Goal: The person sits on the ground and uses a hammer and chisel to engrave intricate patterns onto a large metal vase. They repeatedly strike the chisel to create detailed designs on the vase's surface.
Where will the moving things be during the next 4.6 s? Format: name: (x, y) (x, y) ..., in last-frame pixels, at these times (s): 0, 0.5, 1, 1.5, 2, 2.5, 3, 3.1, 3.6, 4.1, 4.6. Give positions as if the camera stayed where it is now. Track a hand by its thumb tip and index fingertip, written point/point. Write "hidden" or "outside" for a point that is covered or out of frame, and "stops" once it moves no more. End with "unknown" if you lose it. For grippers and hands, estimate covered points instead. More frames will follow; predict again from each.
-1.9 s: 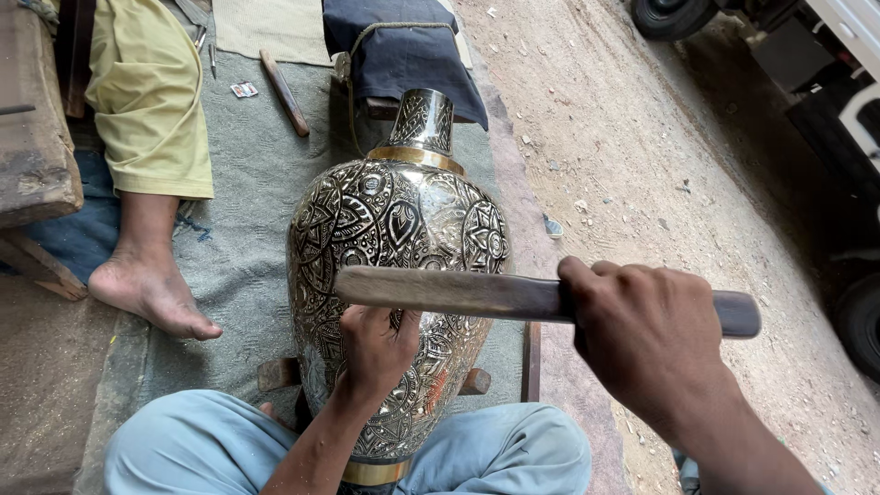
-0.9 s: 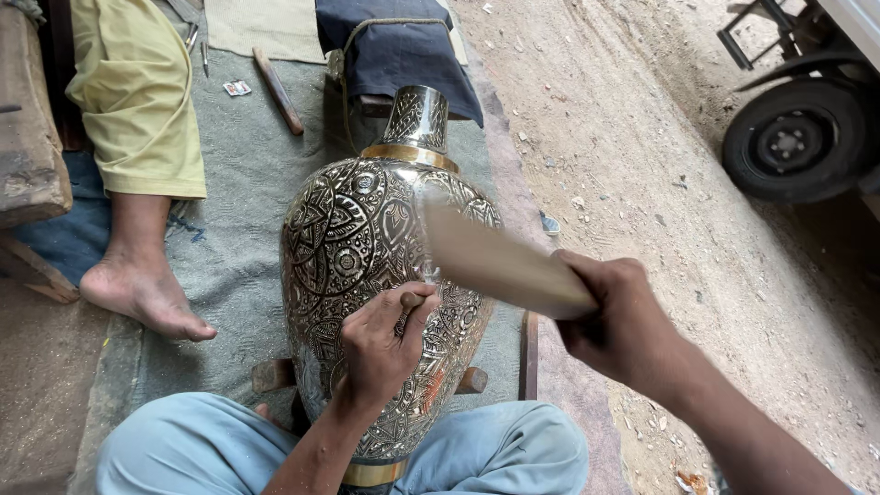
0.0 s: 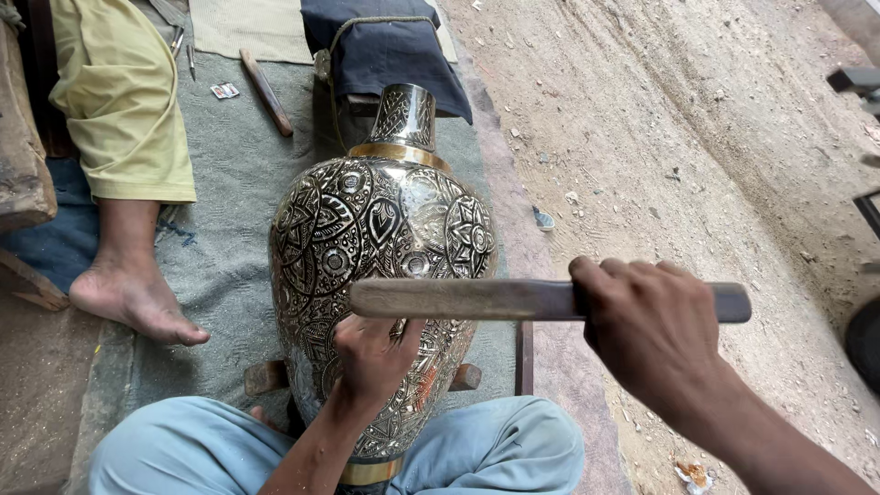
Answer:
large engraved metal vase: (381, 275) (381, 275) (381, 275) (381, 275) (370, 282) (385, 262) (388, 258) (389, 275) (376, 297) stops
flat wooden mallet stick: (547, 300) (641, 307) (419, 473) hidden hidden hidden hidden hidden hidden outside (551, 419)
small metal chisel: (399, 329) (217, 309) (246, 304) (252, 311) (259, 319) (267, 327) (255, 325) (252, 336) (70, 482) (190, 374) (328, 252)
left hand: (430, 308)/(423, 295) (243, 297)/(231, 289) (264, 294)/(266, 298) (290, 256)/(316, 275) (305, 281)/(317, 301) (274, 277)/(286, 292) (264, 279)/(276, 302) (259, 278)/(279, 293) (133, 475)/(100, 447) (190, 388)/(189, 354) (335, 246)/(326, 237)
right hand: (579, 302)/(565, 277) (656, 315)/(657, 314) (520, 450)/(524, 428) (535, 252)/(528, 250) (513, 248)/(500, 248) (511, 246)/(482, 239) (491, 251)/(466, 251) (496, 250)/(473, 253) (526, 472)/(561, 443) outside/(557, 494) (572, 473)/(578, 448)

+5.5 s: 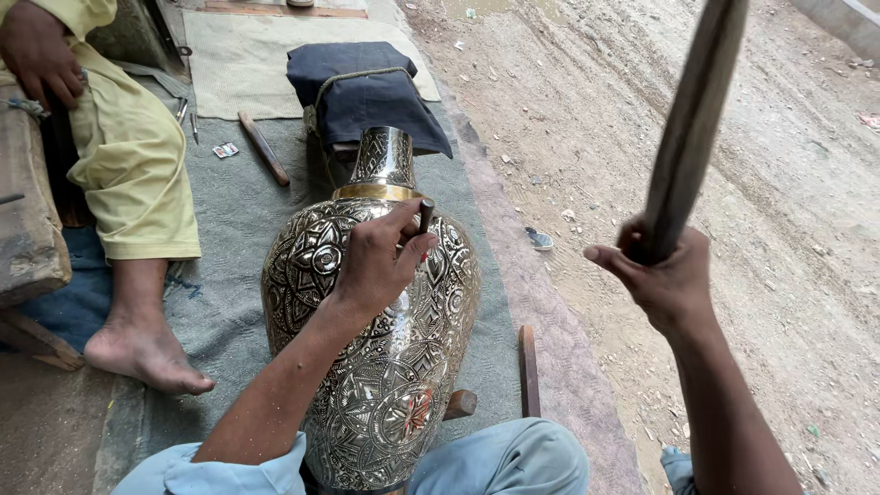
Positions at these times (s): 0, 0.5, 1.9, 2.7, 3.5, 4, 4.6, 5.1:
flat wooden mallet stick: (685, 151) (499, 171) (493, 187) (494, 209) (512, 216) (531, 219) (525, 232) (518, 220)
small metal chisel: (424, 223) (421, 225) (429, 232) (434, 236) (436, 243) (435, 246) (440, 253) (438, 253)
left hand: (435, 237)/(423, 206) (433, 239)/(424, 225) (439, 248)/(437, 226) (443, 256)/(438, 238) (443, 261)/(440, 245) (444, 263)/(440, 245) (443, 271)/(440, 255) (443, 275)/(442, 256)
right hand: (590, 252)/(614, 257) (551, 247)/(541, 232) (544, 258)/(540, 250) (541, 270)/(539, 265) (548, 283)/(544, 274) (552, 292)/(546, 284) (546, 303)/(540, 295) (539, 297)/(537, 291)

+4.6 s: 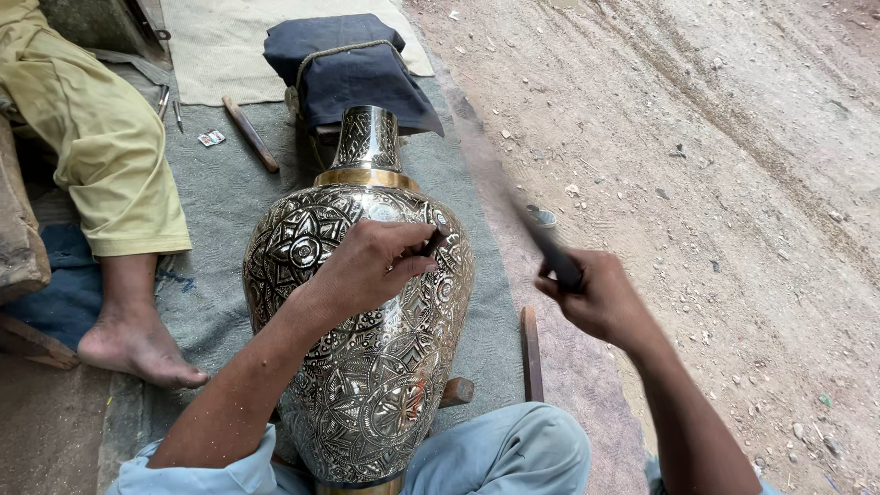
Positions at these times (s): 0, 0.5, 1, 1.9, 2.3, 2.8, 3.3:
flat wooden mallet stick: (523, 217) (514, 205) (520, 227) (526, 245) (513, 254) (567, 255) (513, 278)
small metal chisel: (432, 243) (430, 243) (439, 247) (444, 254) (445, 258) (440, 263) (446, 267)
left hand: (435, 262)/(432, 246) (436, 267)/(435, 247) (438, 269)/(442, 247) (439, 279)/(443, 257) (439, 284)/(442, 263) (436, 285)/(441, 265) (437, 288)/(441, 276)
right hand: (546, 291)/(539, 282) (538, 285)/(536, 278) (539, 300)/(538, 296) (532, 310)/(533, 307) (529, 315)/(532, 311) (534, 323)/(541, 317) (523, 332)/(527, 323)

